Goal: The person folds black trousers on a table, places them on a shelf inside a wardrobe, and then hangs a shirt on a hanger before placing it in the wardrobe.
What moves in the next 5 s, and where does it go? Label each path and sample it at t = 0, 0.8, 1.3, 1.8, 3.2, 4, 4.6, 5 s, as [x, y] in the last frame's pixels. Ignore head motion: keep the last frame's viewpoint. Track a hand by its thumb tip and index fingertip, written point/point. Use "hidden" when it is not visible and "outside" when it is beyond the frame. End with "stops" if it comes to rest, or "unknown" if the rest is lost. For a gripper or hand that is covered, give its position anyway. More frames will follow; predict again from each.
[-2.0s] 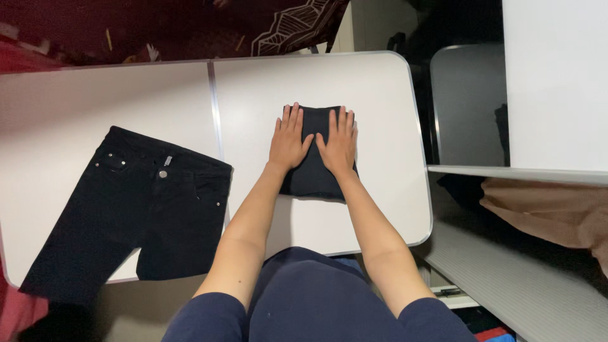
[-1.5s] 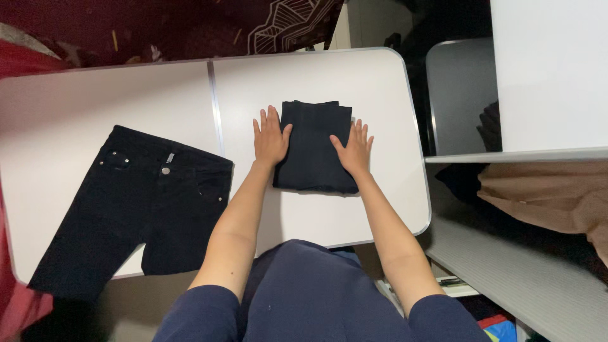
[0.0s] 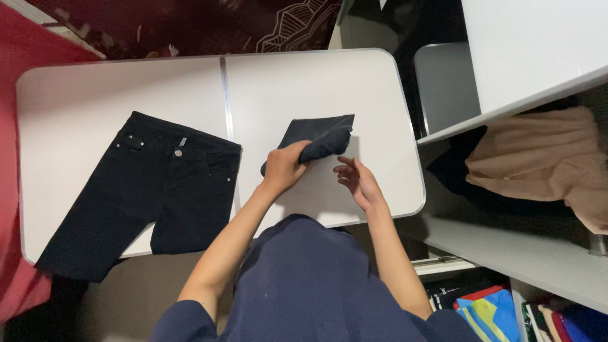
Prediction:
folded black trousers with waist label: [312, 141] [299, 154] [301, 148] [298, 149] [311, 150] [311, 150] [311, 150] [319, 151]
left hand: [307, 161]/[311, 143] [272, 158]/[268, 154] [263, 128]/[253, 116] [262, 123]/[261, 121] [300, 150]/[289, 127] [315, 179]/[311, 158] [303, 173]/[296, 152] [293, 180]/[273, 164]
right hand: [356, 159]/[339, 161] [339, 158]/[335, 162] [335, 143]/[348, 132] [335, 127]/[337, 131] [313, 153]/[324, 128] [316, 180]/[324, 163] [337, 189]/[347, 166] [352, 163]/[365, 158]

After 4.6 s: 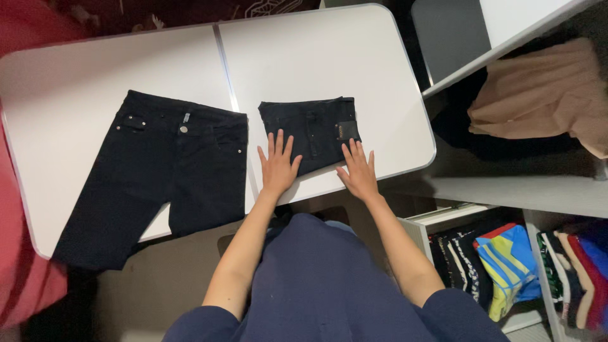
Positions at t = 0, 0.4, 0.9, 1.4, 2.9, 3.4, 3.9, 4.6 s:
folded black trousers with waist label: [312, 134] [315, 133] [317, 160] [320, 185] outside outside outside hidden
left hand: [300, 158]/[290, 138] [292, 167]/[269, 153] [288, 176]/[269, 169] [290, 188]/[273, 183] [446, 331]/[463, 317] outside outside unknown
right hand: [338, 170]/[345, 145] [352, 140]/[365, 132] [351, 175]/[360, 169] [357, 201]/[362, 195] outside outside outside unknown

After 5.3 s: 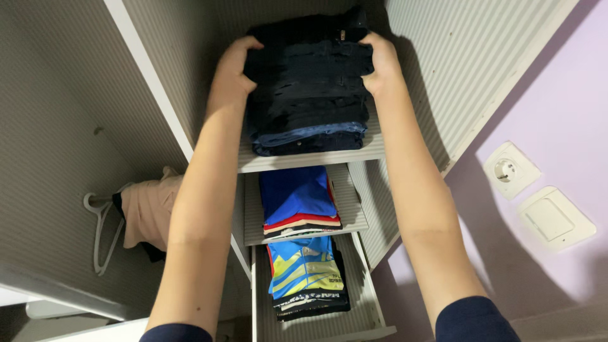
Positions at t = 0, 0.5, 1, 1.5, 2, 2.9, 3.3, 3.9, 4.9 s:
left hand: [262, 40]/[266, 38] [262, 40]/[254, 13] [293, 33]/[284, 14] [297, 44]/[285, 35] [265, 53]/[263, 34] [236, 63]/[216, 52] [263, 161]/[235, 89] [250, 160]/[227, 107] outside
right hand: [361, 38]/[355, 35] [368, 43]/[377, 16] [313, 33]/[322, 4] [314, 40]/[323, 22] [330, 42]/[351, 22] [336, 57]/[354, 40] [319, 148]/[347, 82] [315, 147]/[345, 101] outside

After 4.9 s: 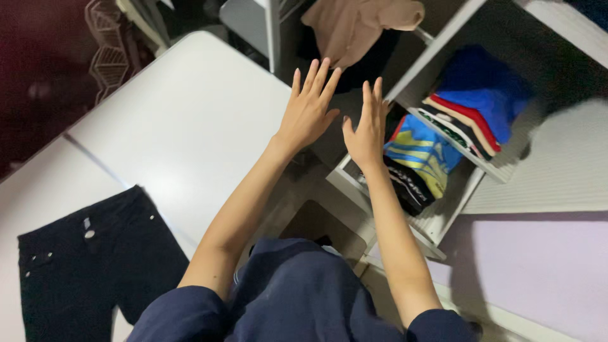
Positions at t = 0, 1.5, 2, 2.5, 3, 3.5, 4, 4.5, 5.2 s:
black jeans with silver button: [100, 271] [100, 271] [134, 269] [179, 249] [184, 243] [183, 228] [177, 230] [163, 234] [166, 230]
left hand: [336, 115]/[337, 69] [151, 256]/[145, 257] [166, 255]/[162, 257] [145, 253]/[142, 249] [151, 251]/[154, 227] [135, 245]/[128, 245] [126, 247]/[118, 254] [107, 247]/[100, 255] [71, 256]/[62, 261]
right hand: [346, 119]/[368, 82] [175, 247]/[170, 242] [154, 222]/[156, 221] [167, 202]/[167, 203] [157, 212]/[151, 208] [186, 182]/[185, 165] [190, 197]/[194, 186] [162, 194]/[160, 188] [169, 176]/[171, 167]

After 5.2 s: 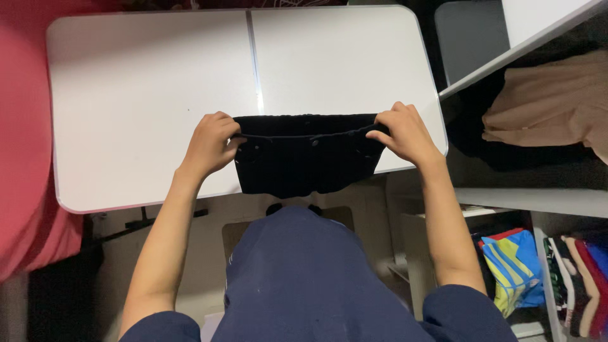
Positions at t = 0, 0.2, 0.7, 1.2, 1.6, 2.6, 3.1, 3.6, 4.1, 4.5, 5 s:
black jeans with silver button: [304, 160] [303, 159] [301, 153] [300, 154] [308, 148] [325, 134] [323, 135] [342, 150] [352, 147] [377, 130] [376, 136]
left hand: [242, 140]/[234, 140] [236, 131]/[231, 131] [221, 116]/[220, 120] [209, 112]/[206, 112] [228, 100]/[221, 104] [323, 149]/[321, 134] [311, 147]/[301, 130] [321, 152]/[325, 132] [310, 135]/[299, 103] [333, 165]/[325, 145] [324, 177]/[319, 176]
right hand: [371, 136]/[379, 127] [376, 124]/[386, 128] [390, 115]/[394, 117] [383, 122]/[396, 124] [389, 106]/[397, 123] [324, 148]/[340, 138] [330, 154]/[315, 149] [404, 127]/[409, 120] [371, 147]/[379, 125] [403, 134]/[403, 109] [418, 137]/[412, 110]

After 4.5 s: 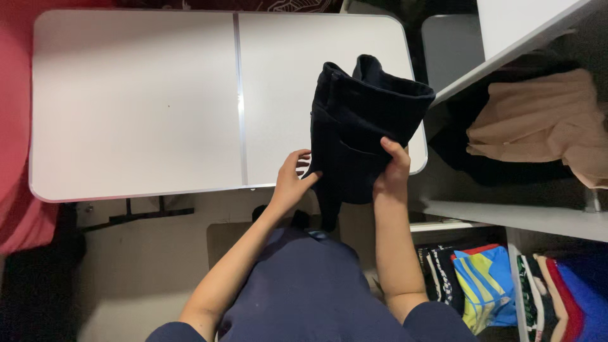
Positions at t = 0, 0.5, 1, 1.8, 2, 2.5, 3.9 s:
black jeans with silver button: [359, 138] [359, 145] [343, 156] [312, 115] [303, 114] [296, 118] [290, 123]
left hand: [318, 172]/[311, 152] [309, 182]/[304, 182] [317, 152]/[315, 142] [274, 70]/[276, 61] [265, 27]/[267, 19] [269, 97]/[259, 89] [271, 184]/[262, 187]
right hand: [383, 140]/[384, 119] [398, 146]/[393, 121] [374, 158]/[357, 131] [329, 46]/[332, 19] [308, 11]/outside [323, 108]/[328, 101] [307, 168]/[307, 166]

